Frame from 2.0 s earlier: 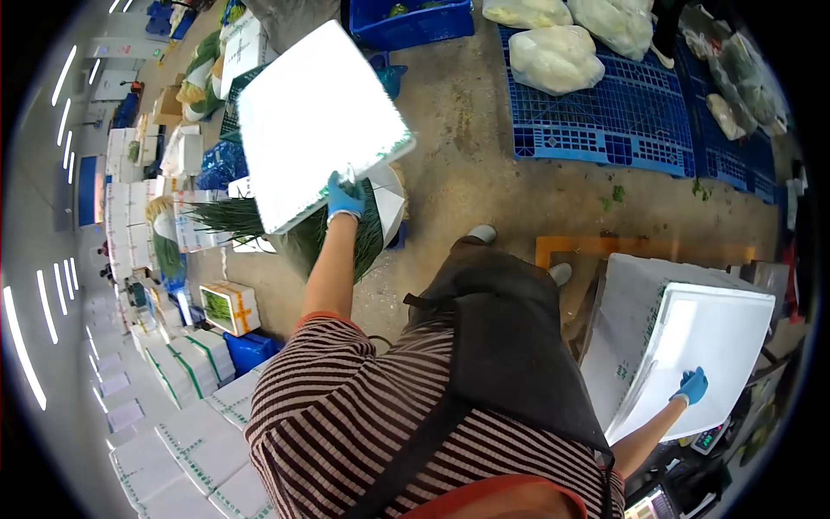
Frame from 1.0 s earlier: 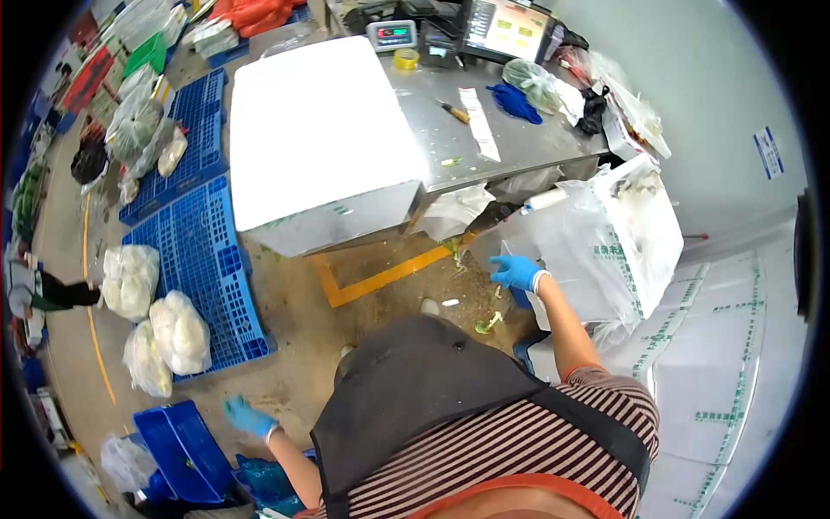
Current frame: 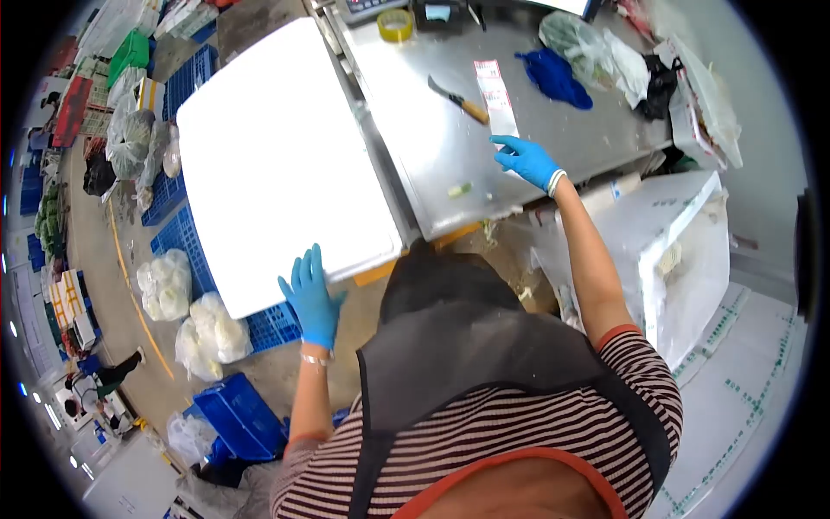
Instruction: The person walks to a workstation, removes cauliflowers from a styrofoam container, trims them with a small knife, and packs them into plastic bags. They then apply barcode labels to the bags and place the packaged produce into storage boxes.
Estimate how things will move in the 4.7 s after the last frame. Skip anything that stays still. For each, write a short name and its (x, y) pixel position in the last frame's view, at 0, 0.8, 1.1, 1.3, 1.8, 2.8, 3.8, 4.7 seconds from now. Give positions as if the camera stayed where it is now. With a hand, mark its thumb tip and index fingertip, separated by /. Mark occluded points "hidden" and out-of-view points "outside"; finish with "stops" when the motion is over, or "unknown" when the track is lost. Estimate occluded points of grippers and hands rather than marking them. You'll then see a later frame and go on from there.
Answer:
clean white foam box: (285, 169) (273, 146) (276, 145) (277, 134) (654, 278) stops
curved knife with wooden handle: (462, 103) (462, 103) (462, 103) (462, 103) (462, 103) (437, 93) hidden hidden
cauliflower in foam net: hidden hidden hidden hidden hidden hidden (658, 255) (711, 275)
left hand: (341, 293)/(316, 249) (321, 287)/(319, 259) (321, 287)/(316, 256) (325, 284)/(301, 241) (310, 290)/(262, 277) (307, 177)/(300, 136) (659, 259)/(664, 245) (700, 276)/(706, 282)
right hand: (497, 156)/(492, 141) (387, 43)/(389, 25) (390, 40)/(391, 23) (393, 36)/(394, 19) (373, 25)/(382, 15) (434, 90)/(430, 85) (669, 381)/(675, 377) (676, 379)/(685, 372)

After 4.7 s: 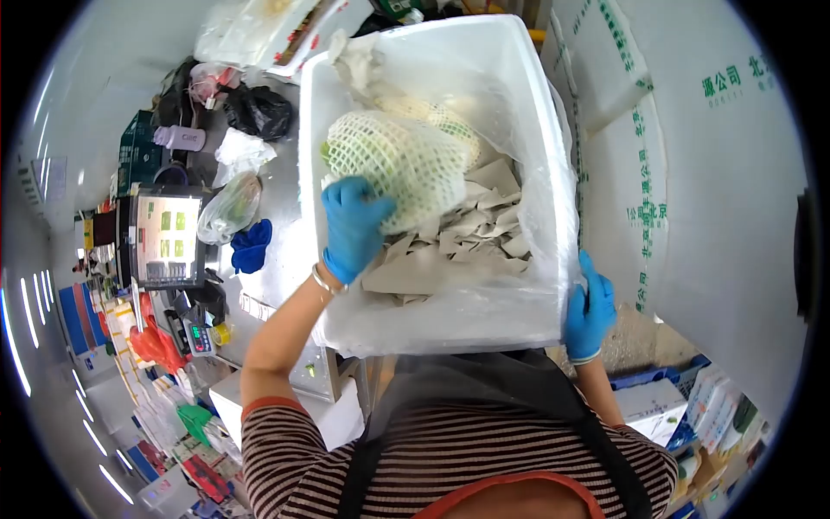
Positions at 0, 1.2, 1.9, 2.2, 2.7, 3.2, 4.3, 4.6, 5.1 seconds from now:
curved knife with wooden handle: hidden (460, 303) (431, 299) (373, 339) (397, 359) (459, 276) (299, 438) (298, 426) (305, 427)
cauliflower in foam net: (396, 169) (357, 328) (345, 368) (357, 356) (365, 354) (363, 359) (287, 488) (287, 466) (321, 422)
left hand: (381, 217)/(388, 207) (327, 365)/(318, 349) (303, 346)/(291, 312) (312, 329)/(308, 305) (320, 333)/(317, 310) (318, 366)/(290, 330) (292, 502)/(278, 503) (289, 475)/(276, 473) (328, 434)/(320, 428)
right hand: (584, 283)/(587, 256) (402, 288)/(398, 269) (382, 305)/(394, 295) (366, 355)/(369, 345) (389, 363)/(393, 352) (417, 269)/(424, 262) (296, 448)/(293, 435) (298, 443)/(294, 416) (303, 441)/(298, 420)

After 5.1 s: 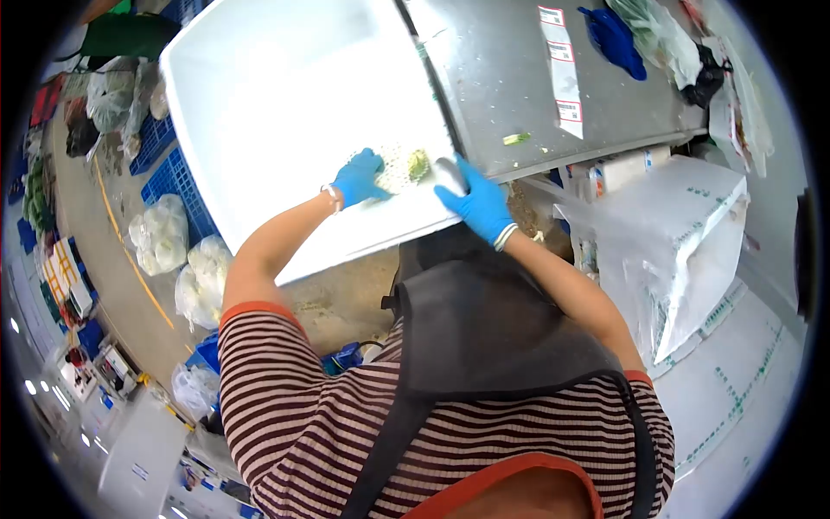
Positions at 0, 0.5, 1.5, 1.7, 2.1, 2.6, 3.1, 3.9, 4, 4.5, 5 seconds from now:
curved knife with wooden handle: (454, 175) (716, 263) (689, 229) (702, 257) (724, 337) (731, 324) (687, 278) (345, 108) (331, 102) (374, 105) (345, 139)
cauliflower in foam net: (396, 169) hidden hidden hidden hidden hidden (368, 174) stops
cauliflower in foam net: (686, 235) (686, 235) (686, 244) (696, 247) (734, 291) (748, 271) (649, 263) (248, 156) (250, 147) (318, 121) (331, 95)
left hand: (387, 193)/(379, 172) (374, 71)/(362, 60) (698, 261)/(706, 262) (705, 274)/(712, 272) (735, 246)/(727, 262) (734, 271)/(733, 234) (602, 287)/(580, 175) (245, 135)/(261, 117) (253, 132)/(267, 116) (328, 135)/(333, 131) (297, 128)/(301, 126)
right hand: (437, 191)/(457, 155) (725, 238)/(724, 218) (686, 238)/(689, 231) (699, 250)/(703, 243) (718, 322)/(732, 320) (722, 314)/(736, 298) (627, 246)/(636, 198) (337, 146)/(321, 92) (329, 134)/(305, 87) (355, 118)/(342, 107) (350, 156)/(337, 117)

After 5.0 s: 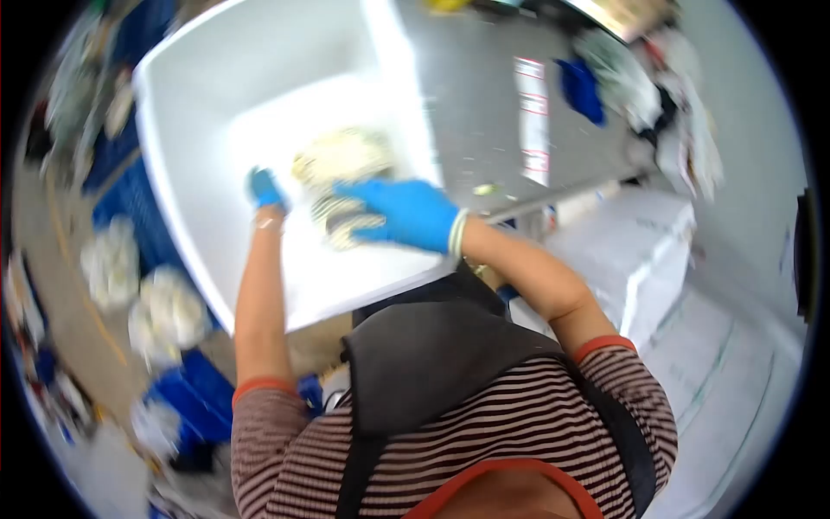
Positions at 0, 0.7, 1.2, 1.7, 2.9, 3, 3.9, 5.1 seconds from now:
curved knife with wooden handle: (357, 208) (638, 266) (632, 254) (641, 240) (656, 350) (656, 349) (668, 313) (657, 307)
cauliflower in foam net: (643, 233) (643, 233) (634, 229) (631, 241) (667, 301) (642, 289) (641, 297) (662, 289)
left hand: (269, 168)/(272, 165) (666, 277)/(671, 274) (653, 274)/(662, 273) (656, 275)/(664, 274) (683, 257)/(674, 257) (675, 258)/(665, 252) (669, 268)/(661, 260) (665, 306)/(675, 302)
right hand: (363, 226)/(347, 182) (648, 249)/(642, 244) (649, 238)/(639, 236) (637, 243)/(636, 240) (656, 349)/(657, 336) (655, 348)/(654, 338) (667, 321)/(662, 322) (659, 306)/(653, 292)

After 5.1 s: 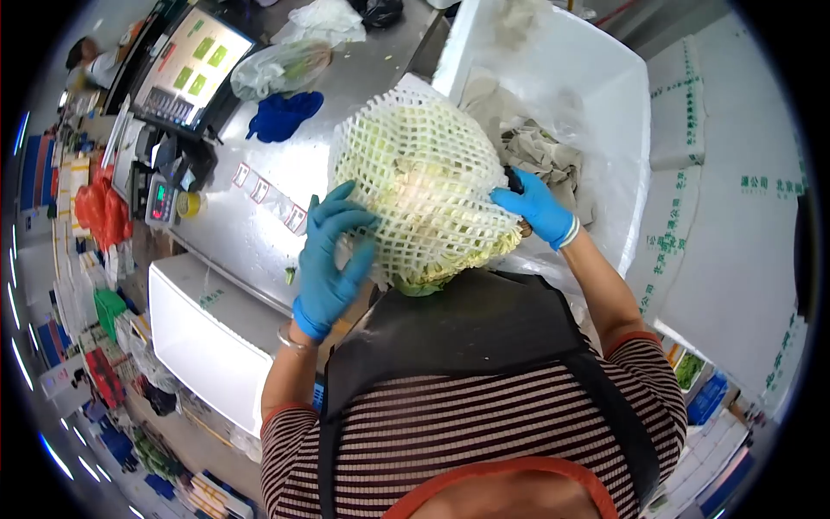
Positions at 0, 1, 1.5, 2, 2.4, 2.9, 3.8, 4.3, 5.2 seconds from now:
curved knife with wooden handle: (515, 186) (393, 177) (214, 308) (174, 346) (186, 345) (215, 342) (631, 242) (630, 240) (634, 232)
cauliflower in foam net: (425, 188) (337, 226) (179, 338) (189, 343) (220, 309) (198, 326) hidden hidden hidden
cauliflower in foam net: hidden hidden hidden hidden hidden hidden hidden (542, 188) (544, 171)
gray packing paper sheet: (486, 110) hidden hidden hidden hidden hidden (499, 183) (482, 146) (481, 106)
left hand: (370, 251)/(376, 225) (261, 248)/(231, 231) (152, 372)/(150, 354) (185, 360)/(183, 341) (231, 327)/(228, 323) (167, 326)/(161, 321) (545, 214)/(553, 199) (527, 107)/(527, 91) (524, 164)/(528, 166)
right hand: (494, 191)/(484, 175) (394, 236)/(378, 192) (177, 336)/(171, 313) (175, 342)/(170, 348) (206, 321)/(202, 320) (218, 352)/(202, 330) (627, 247)/(643, 220) (628, 247)/(643, 219) (631, 239)/(647, 216)

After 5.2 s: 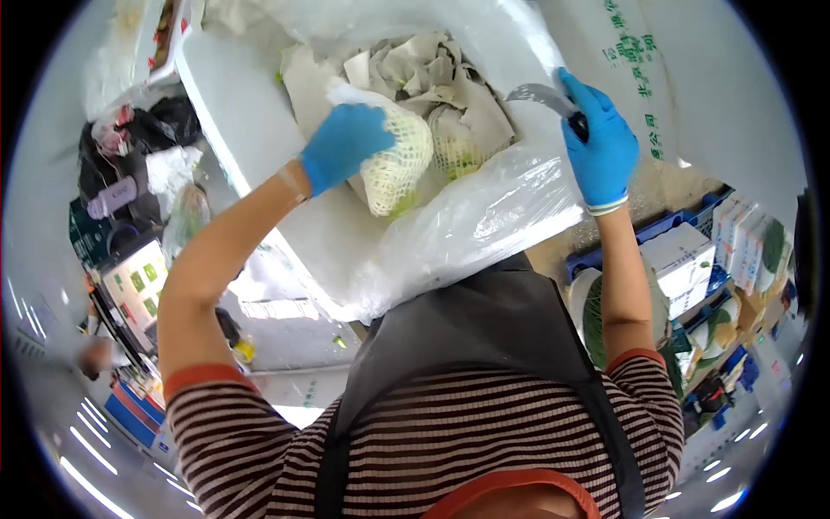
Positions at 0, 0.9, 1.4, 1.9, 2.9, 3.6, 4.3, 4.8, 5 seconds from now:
curved knife with wooden handle: (565, 110) (474, 180) (453, 201) (452, 344) (359, 297) (361, 248) (336, 383) (345, 406) (370, 416)
cauliflower in foam net: (389, 153) (344, 230) (351, 389) (348, 412) (376, 367) (389, 363) (361, 417) (363, 450) (383, 442)
left hand: (381, 144)/(388, 139) (303, 338)/(239, 332) (245, 338)/(249, 318) (292, 363)/(290, 319) (356, 302)/(356, 266) (354, 292)/(355, 264) (380, 392)/(364, 372) (364, 433)/(349, 413) (380, 422)/(373, 404)
right hand: (569, 119)/(564, 76) (441, 165)/(409, 143) (430, 231)/(394, 201) (407, 337)/(392, 304) (381, 309)/(392, 293) (372, 247)/(338, 218) (326, 408)/(346, 376) (331, 412)/(345, 398) (368, 421)/(371, 409)

